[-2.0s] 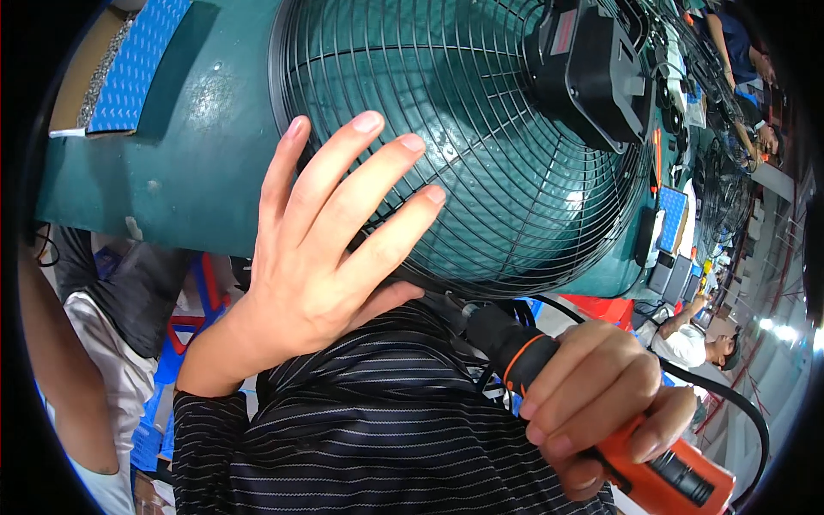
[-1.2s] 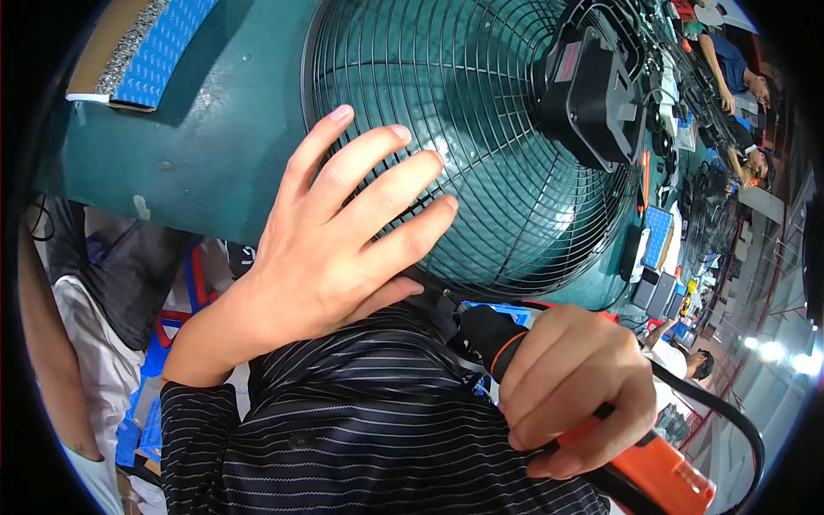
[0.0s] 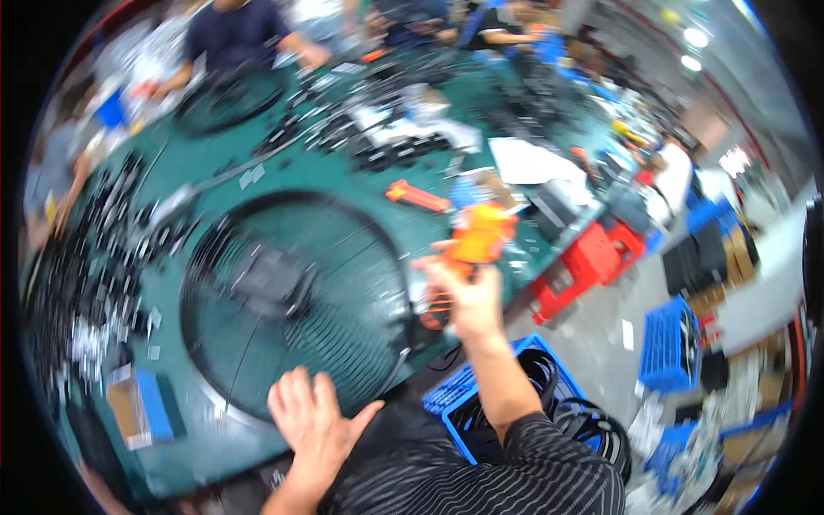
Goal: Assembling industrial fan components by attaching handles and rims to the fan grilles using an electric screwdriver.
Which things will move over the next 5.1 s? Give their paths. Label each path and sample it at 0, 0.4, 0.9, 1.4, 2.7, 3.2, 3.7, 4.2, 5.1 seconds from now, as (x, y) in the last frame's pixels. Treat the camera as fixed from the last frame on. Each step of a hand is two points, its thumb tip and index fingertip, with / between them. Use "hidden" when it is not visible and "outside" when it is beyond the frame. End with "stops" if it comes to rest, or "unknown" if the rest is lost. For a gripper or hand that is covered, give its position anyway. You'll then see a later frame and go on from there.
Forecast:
orange and black electric screwdriver: (463, 260) (493, 294) (482, 289) (512, 320) (407, 399) (395, 405) (332, 410) (293, 425) (454, 311)
small silver screw: hidden hidden hidden hidden (348, 454) (342, 446) (286, 419) hidden hidden
left hand: (374, 409)/(322, 378) (125, 406)/(122, 403) (146, 413)/(145, 412) (191, 428)/(188, 428) (350, 463)/(335, 451) (346, 454)/(330, 440) (333, 431)/(291, 421) (312, 434)/(272, 397) (203, 338)/(179, 316)
right hand: (433, 269)/(442, 250) (473, 280)/(481, 256) (464, 277)/(471, 252) (504, 317)/(511, 276) (445, 394)/(417, 335) (421, 409)/(413, 353) (344, 454)/(326, 398) (301, 464)/(280, 421) (429, 314)/(433, 299)

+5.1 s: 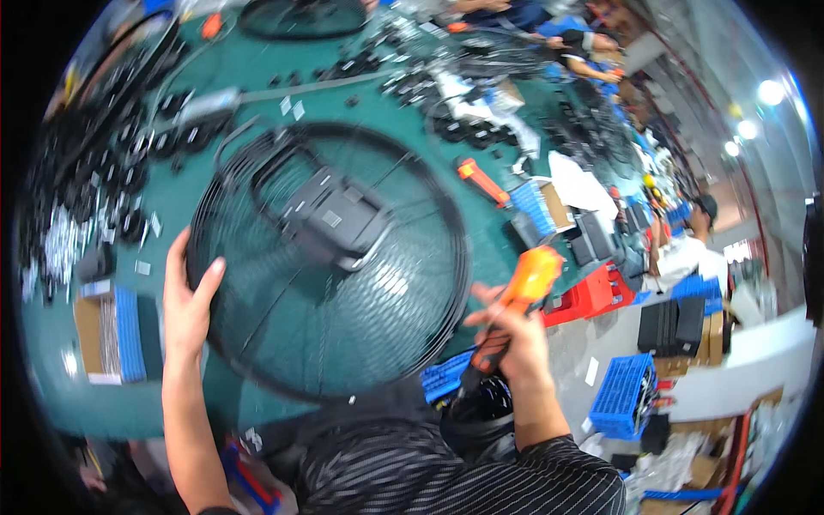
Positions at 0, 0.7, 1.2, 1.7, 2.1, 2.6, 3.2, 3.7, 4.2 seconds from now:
orange and black electric screwdriver: (515, 309) (511, 217) (551, 290) (583, 339) (515, 395) (498, 392) (491, 388) (460, 390) (417, 401)
small silver screw: hidden hidden hidden (204, 407) (376, 431) (374, 431) (376, 420) (352, 386) hidden
left hand: (217, 266)/(189, 231) (131, 353)/(106, 326) (115, 335)/(116, 334) (206, 403)/(207, 387) (366, 434)/(375, 414) (368, 437)/(375, 416) (378, 429)/(366, 409) (373, 395)/(334, 368) (343, 405)/(301, 354)
right hand: (494, 306)/(494, 291) (504, 198)/(493, 189) (525, 278)/(541, 256) (622, 333)/(620, 287) (586, 389)/(576, 330) (558, 389)/(543, 332) (543, 392)/(537, 340) (462, 438)/(489, 380) (424, 450)/(427, 394)

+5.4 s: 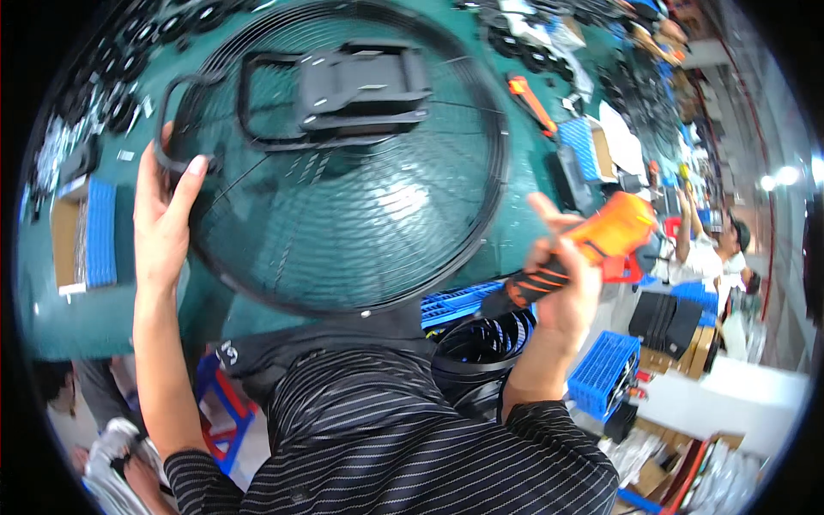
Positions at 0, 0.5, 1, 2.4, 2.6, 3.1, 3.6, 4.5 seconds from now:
black round fan grille assembly: (345, 154) (349, 133) (340, 138) stops
orange and black electric screwdriver: (573, 255) (534, 169) (585, 237) (638, 303) (636, 334) (627, 359) (529, 342) (409, 363)
small silver screw: hidden hidden hidden hidden (294, 351) (329, 370) (357, 378) (286, 299)
left hand: (195, 162)/(173, 129) (217, 230)/(187, 189) (74, 229)/(76, 212) (93, 266)/(88, 253) (287, 350)/(291, 342) (321, 371)/(323, 366) (359, 385)/(353, 372) (332, 315)/(280, 303)
right hand: (562, 246)/(562, 219) (517, 154)/(509, 152) (561, 229)/(583, 213) (616, 295)/(636, 246) (608, 362)/(633, 289) (627, 390)/(641, 317) (605, 343)/(593, 268) (408, 452)/(425, 381)

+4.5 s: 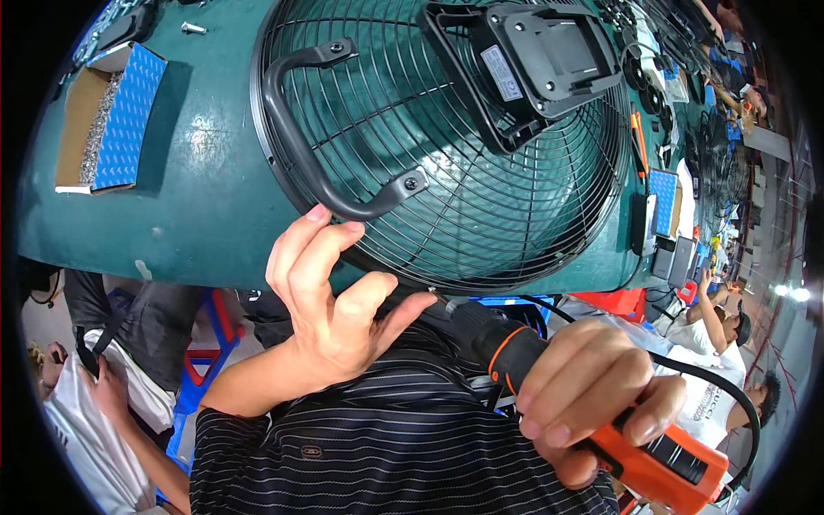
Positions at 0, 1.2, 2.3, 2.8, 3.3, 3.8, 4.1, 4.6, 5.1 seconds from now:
black round fan grille assembly: (457, 135) (461, 112) (481, 118) stops
orange and black electric screwdriver: (592, 406) (683, 371) (654, 297) (665, 283) (675, 380) (670, 413) (669, 417) (618, 410) (570, 424)
small silver screw: hidden hidden hidden hidden hidden (382, 327) (403, 334) (432, 342) (421, 317)
left hand: (421, 295)/(384, 275) (315, 246)/(328, 126) (117, 142)/(115, 127) (118, 124)/(118, 122) (278, 305)/(265, 309) (379, 306)/(365, 318) (402, 314)/(383, 323) (424, 347)/(416, 338) (409, 322)/(355, 339)
right hand: (552, 481)/(638, 433) (688, 422)/(738, 377) (661, 274)/(668, 267) (657, 253)/(682, 255) (691, 391)/(709, 357) (642, 437)/(691, 392) (649, 433)/(678, 399) (635, 449)/(671, 399) (547, 499)/(625, 458)

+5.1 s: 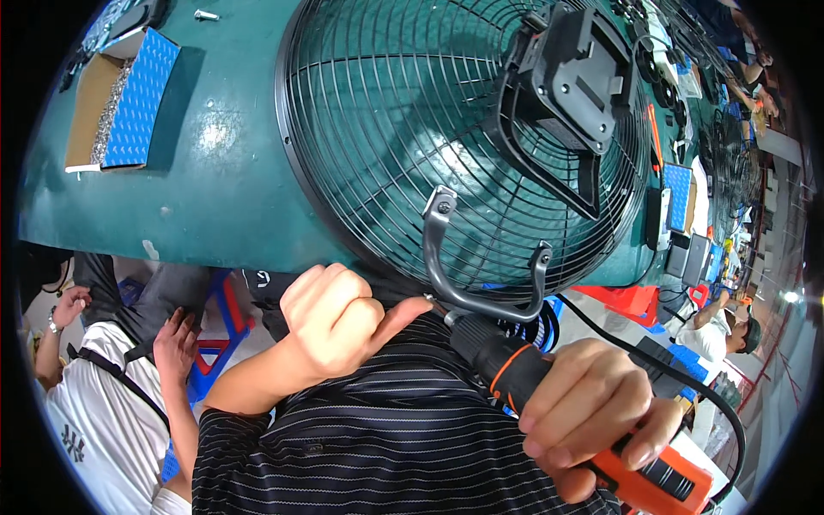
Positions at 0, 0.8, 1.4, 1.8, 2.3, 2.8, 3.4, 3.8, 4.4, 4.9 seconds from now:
orange and black electric screwdriver: (582, 415) (545, 417) (565, 445) (541, 386) (617, 390) (677, 387) (662, 354) (620, 377) (209, 14) (224, 36)
small silver screw: (429, 296) (399, 286) hidden hidden hidden hidden hidden hidden hidden hidden
small silver screw: hidden hidden hidden hidden hidden (452, 353) (425, 318) (313, 256) (195, 100) (213, 103)
left hand: (419, 308)/(362, 323) (413, 309)/(356, 308) (367, 277)/(309, 248) (128, 129)/(123, 116) (117, 111)/(121, 108) (435, 354)/(442, 340) (413, 340)/(426, 310) (353, 273)/(292, 245) (296, 166)/(232, 187) (314, 185)/(239, 187)
right hand: (553, 496)/(639, 452) (497, 480)/(575, 466) (521, 498)/outside (659, 427)/(704, 383) (626, 407)/(660, 373) (710, 422)/(747, 367) (726, 380)/(746, 308) (678, 500)/(768, 349) unknown

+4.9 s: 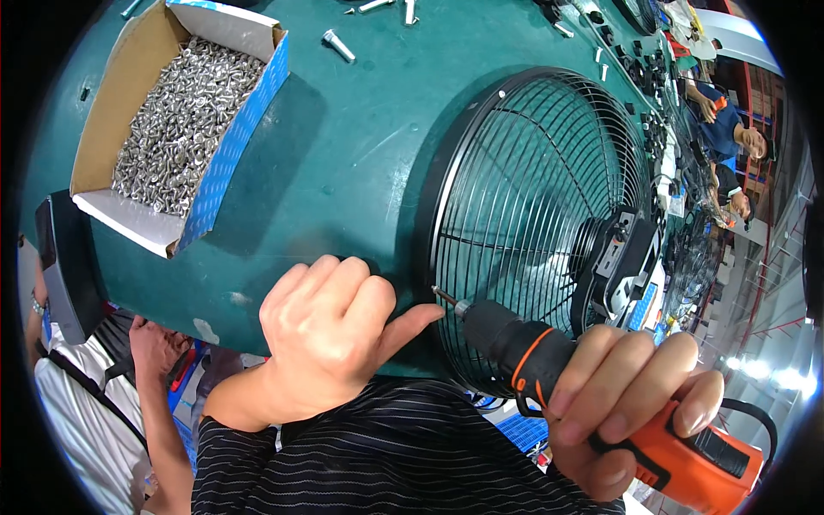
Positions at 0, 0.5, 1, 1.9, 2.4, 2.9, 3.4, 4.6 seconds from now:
black round fan grille assembly: (543, 234) (543, 234) (543, 234) (543, 234) (543, 234) (560, 246) (649, 238) hidden
orange and black electric screwdriver: (612, 402) (603, 401) (602, 391) (583, 425) (687, 461) (612, 413) (595, 391) (594, 357)
small silver screw: (435, 288) (424, 288) (423, 286) (402, 291) hidden hidden hidden hidden
left hand: (424, 315)/(366, 317) (423, 314)/(365, 310) (432, 315)/(364, 313) (428, 316)/(358, 313) (444, 347)/(410, 322) (555, 417)/(552, 401) (746, 377)/(746, 361) unknown
right hand: (581, 498)/(690, 423) (586, 490)/(690, 422) (611, 466)/(706, 400) (555, 511)/(693, 446) (695, 501)/(743, 453) (625, 412)/(638, 394) (603, 387)/(610, 377) (603, 359)/(603, 342)

